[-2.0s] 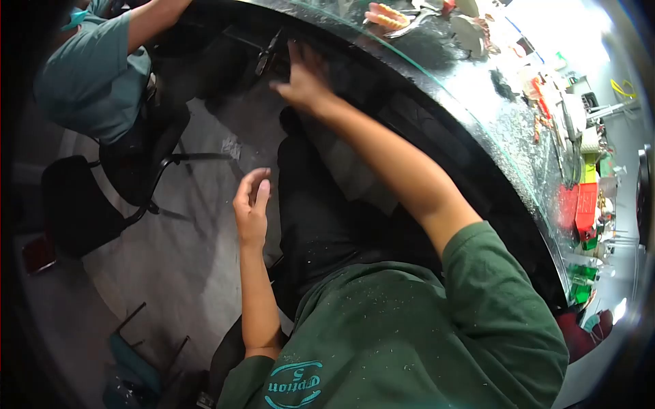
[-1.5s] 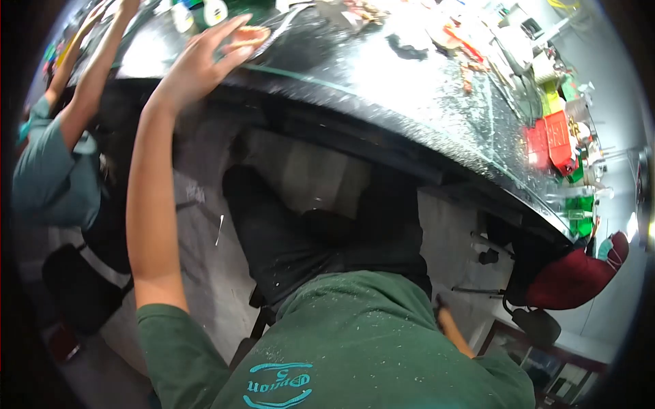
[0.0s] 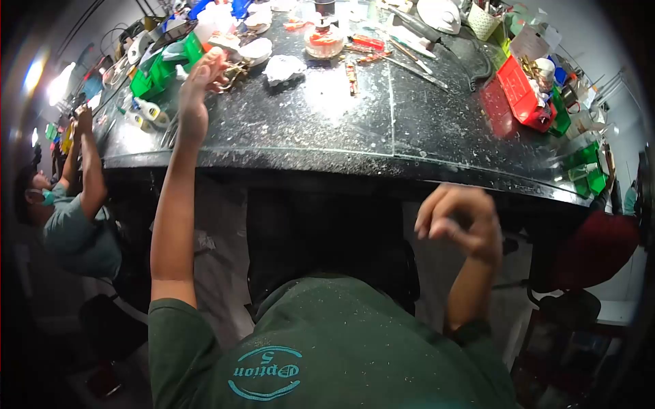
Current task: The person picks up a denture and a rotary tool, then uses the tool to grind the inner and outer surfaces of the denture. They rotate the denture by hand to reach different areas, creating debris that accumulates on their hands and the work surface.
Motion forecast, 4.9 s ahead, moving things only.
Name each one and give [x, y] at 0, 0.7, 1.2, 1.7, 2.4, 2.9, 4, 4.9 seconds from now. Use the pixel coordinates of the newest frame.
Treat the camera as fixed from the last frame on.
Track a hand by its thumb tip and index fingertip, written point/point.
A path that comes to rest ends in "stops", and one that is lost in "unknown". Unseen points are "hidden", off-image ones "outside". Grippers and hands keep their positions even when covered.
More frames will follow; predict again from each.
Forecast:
pink denture with mesh palate: [214, 61] [294, 64] [334, 70] [330, 78] [324, 59] [332, 63] [323, 60] [323, 65]
black rotary tool handpiece: [414, 25] [414, 25] [414, 25] outside [352, 53] [359, 56] [364, 54] [365, 68]
left hand: [202, 67]/[220, 54] [289, 53]/[304, 54] [305, 38]/[346, 48] [301, 41]/[341, 48] [308, 41]/[323, 36] [318, 56]/[325, 35] [314, 57]/[309, 34] [317, 62]/[313, 38]
right hand: [429, 228]/[432, 220] [354, 89]/[355, 74] [415, 24]/[419, 11] [420, 1]/outside [344, 64]/[326, 36] [356, 62]/[329, 37] [331, 69]/[370, 65] [330, 72]/[362, 74]

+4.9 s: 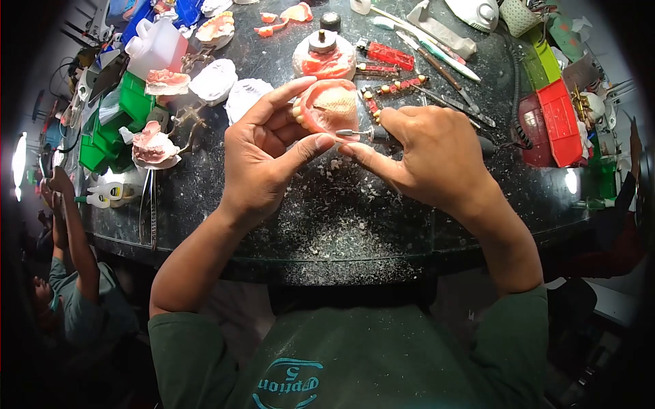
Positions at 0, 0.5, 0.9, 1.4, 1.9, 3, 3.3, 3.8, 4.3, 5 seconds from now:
pink denture with mesh palate: [327, 107] [330, 107] [333, 107] [333, 109] [331, 114] [334, 125] [330, 122] [325, 112] stops
black rotary tool handpiece: [404, 136] [404, 137] [406, 137] [401, 140] [395, 142] [386, 146] [382, 146] [383, 137] [380, 140] [385, 138]
left hand: [328, 138]/[312, 78] [328, 141]/[312, 77] [329, 144]/[312, 80] [331, 149]/[307, 92] [332, 151]/[300, 93] [336, 150]/[314, 105] [333, 151]/[304, 109] [331, 146]/[305, 95] [327, 142]/[305, 88] [330, 145]/[307, 97]
right hand: [350, 154]/[398, 141] [353, 155]/[405, 143] [357, 154]/[402, 143] [354, 159]/[398, 144] [341, 166]/[388, 144] [341, 166]/[391, 153] [341, 164]/[375, 145] [341, 158]/[387, 147] [339, 159]/[378, 141] [338, 163]/[384, 143]

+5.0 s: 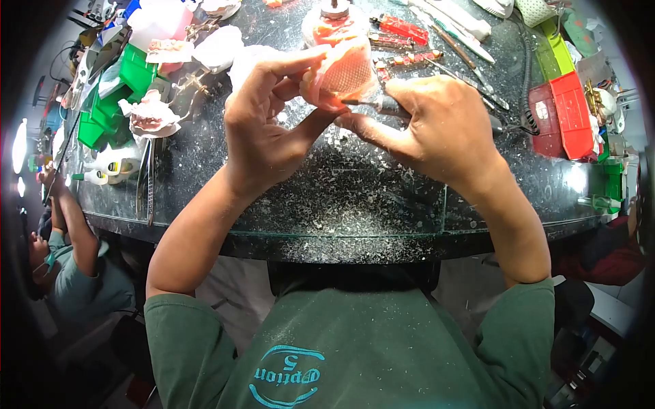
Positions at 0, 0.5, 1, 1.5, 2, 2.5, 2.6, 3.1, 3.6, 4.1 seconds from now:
pink denture with mesh palate: [339, 76] [343, 89] [343, 88] [332, 73] [338, 73] [332, 71] [331, 72] [309, 54] [346, 63] [339, 58]
black rotary tool handpiece: [399, 106] [400, 111] [394, 115] [399, 102] [393, 107] [400, 103] [398, 105] [407, 94] [428, 81] [407, 94]
left hand: [340, 109]/[318, 57] [333, 106]/[314, 86] [339, 110]/[310, 85] [338, 109]/[307, 70] [334, 109]/[313, 63] [338, 112]/[303, 65] [335, 112]/[300, 66] [324, 101]/[276, 53] [339, 108]/[338, 64] [330, 104]/[322, 79]
right hand: [348, 129]/[397, 113] [346, 129]/[405, 122] [352, 129]/[387, 115] [345, 129]/[394, 111] [345, 130]/[392, 110] [346, 128]/[402, 109] [345, 127]/[401, 109] [350, 110]/[412, 107] [382, 86]/[394, 78] [349, 124]/[407, 100]

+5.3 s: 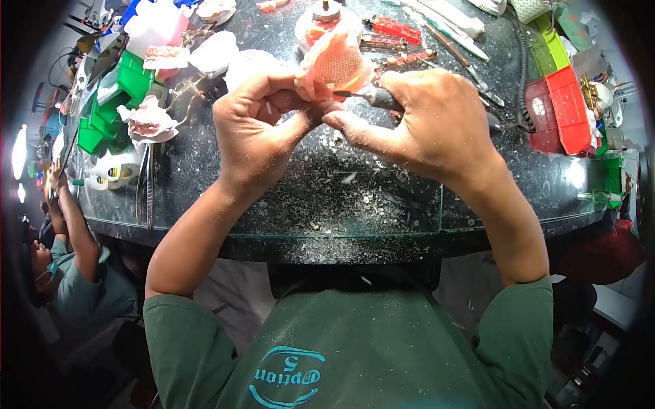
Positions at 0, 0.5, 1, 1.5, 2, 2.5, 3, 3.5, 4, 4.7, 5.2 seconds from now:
pink denture with mesh palate: [334, 64] [334, 64] [332, 66] [332, 64] [323, 67] [326, 67] [311, 42] [328, 69] [332, 67] [334, 69] [336, 69]
black rotary tool handpiece: [390, 99] [399, 95] [394, 98] [400, 93] [393, 95] [393, 94] [419, 62] [400, 98] [398, 100] [392, 101] [390, 106]
left hand: [321, 104]/[318, 79] [322, 105]/[318, 81] [319, 107]/[314, 79] [321, 108]/[311, 82] [317, 111]/[301, 88] [320, 108]/[308, 88] [296, 64]/[304, 47] [309, 79]/[322, 63] [312, 82]/[322, 68] [316, 82]/[324, 71] [314, 88]/[316, 75]
right hand: [340, 129]/[391, 98] [344, 128]/[402, 106] [339, 130]/[393, 103] [338, 130]/[402, 107] [331, 128]/[399, 111] [333, 124]/[402, 111] [385, 71]/[402, 65] [357, 114]/[395, 100] [363, 116]/[394, 104] [362, 123]/[388, 106] [370, 123]/[394, 107]

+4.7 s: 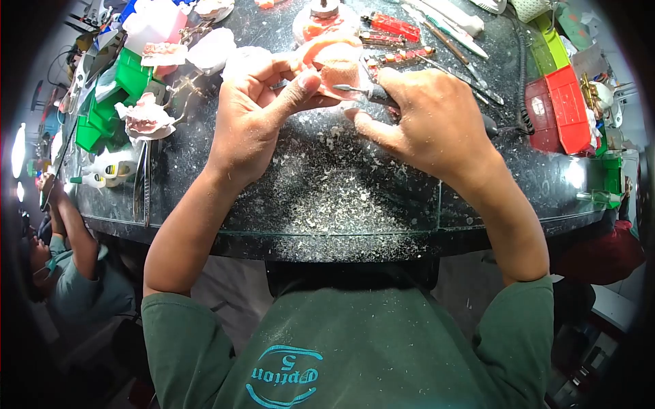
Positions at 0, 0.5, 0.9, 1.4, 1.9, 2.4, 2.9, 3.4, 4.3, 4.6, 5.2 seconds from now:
pink denture with mesh palate: [331, 65] [333, 65] [332, 62] [330, 66] [329, 66] [332, 61] [328, 57] [325, 54] [323, 51] [320, 47] [327, 67]
left hand: [312, 78]/[321, 67] [311, 84]/[313, 71] [313, 85]/[310, 69] [310, 77]/[320, 66] [309, 78]/[320, 65] [313, 82]/[315, 66] [316, 100]/[310, 70] [312, 106]/[298, 74] [303, 104]/[292, 75] [304, 98]/[289, 70] [293, 70]/[310, 69]
right hand: [359, 120]/[385, 103] [367, 120]/[392, 104] [368, 121]/[391, 106] [360, 119]/[384, 104] [364, 120]/[384, 103] [367, 117]/[385, 103] [378, 106]/[388, 96] [376, 101]/[386, 95] [369, 105]/[383, 97] [371, 103]/[387, 97] [381, 108]/[397, 100]

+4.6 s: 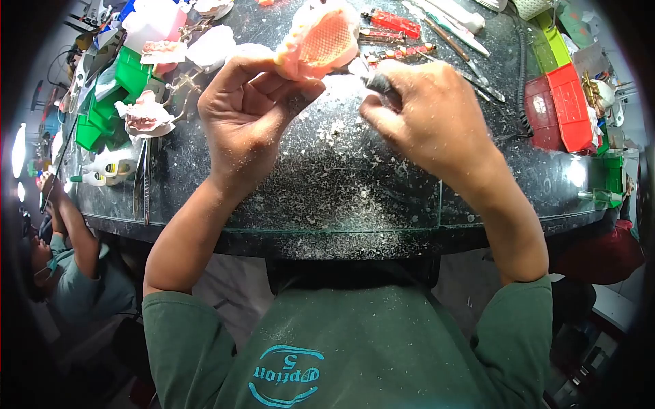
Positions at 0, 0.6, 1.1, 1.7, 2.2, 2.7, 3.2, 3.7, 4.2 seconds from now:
pink denture with mesh palate: [319, 43] [326, 63] [331, 68] [352, 128] [344, 75] [343, 88] [346, 98] [347, 96] [353, 112]
black rotary tool handpiece: [383, 85] [392, 93] [385, 100] [398, 87] [417, 51] [389, 87] [390, 99] [394, 93] [383, 96]
left hand: [303, 94]/[288, 66] [292, 66]/[309, 65] [294, 64]/[312, 71] [330, 98]/[355, 99] [341, 98]/[347, 43] [337, 108]/[355, 66] [343, 125]/[357, 77] [343, 122]/[358, 78] [338, 116]/[364, 109]
right hand: [371, 100]/[387, 94] [381, 104]/[397, 96] [380, 110]/[395, 103] [379, 96]/[366, 72] [383, 58]/[383, 53] [342, 128]/[376, 84] [345, 140]/[376, 85] [349, 134]/[382, 95] [342, 133]/[384, 101]

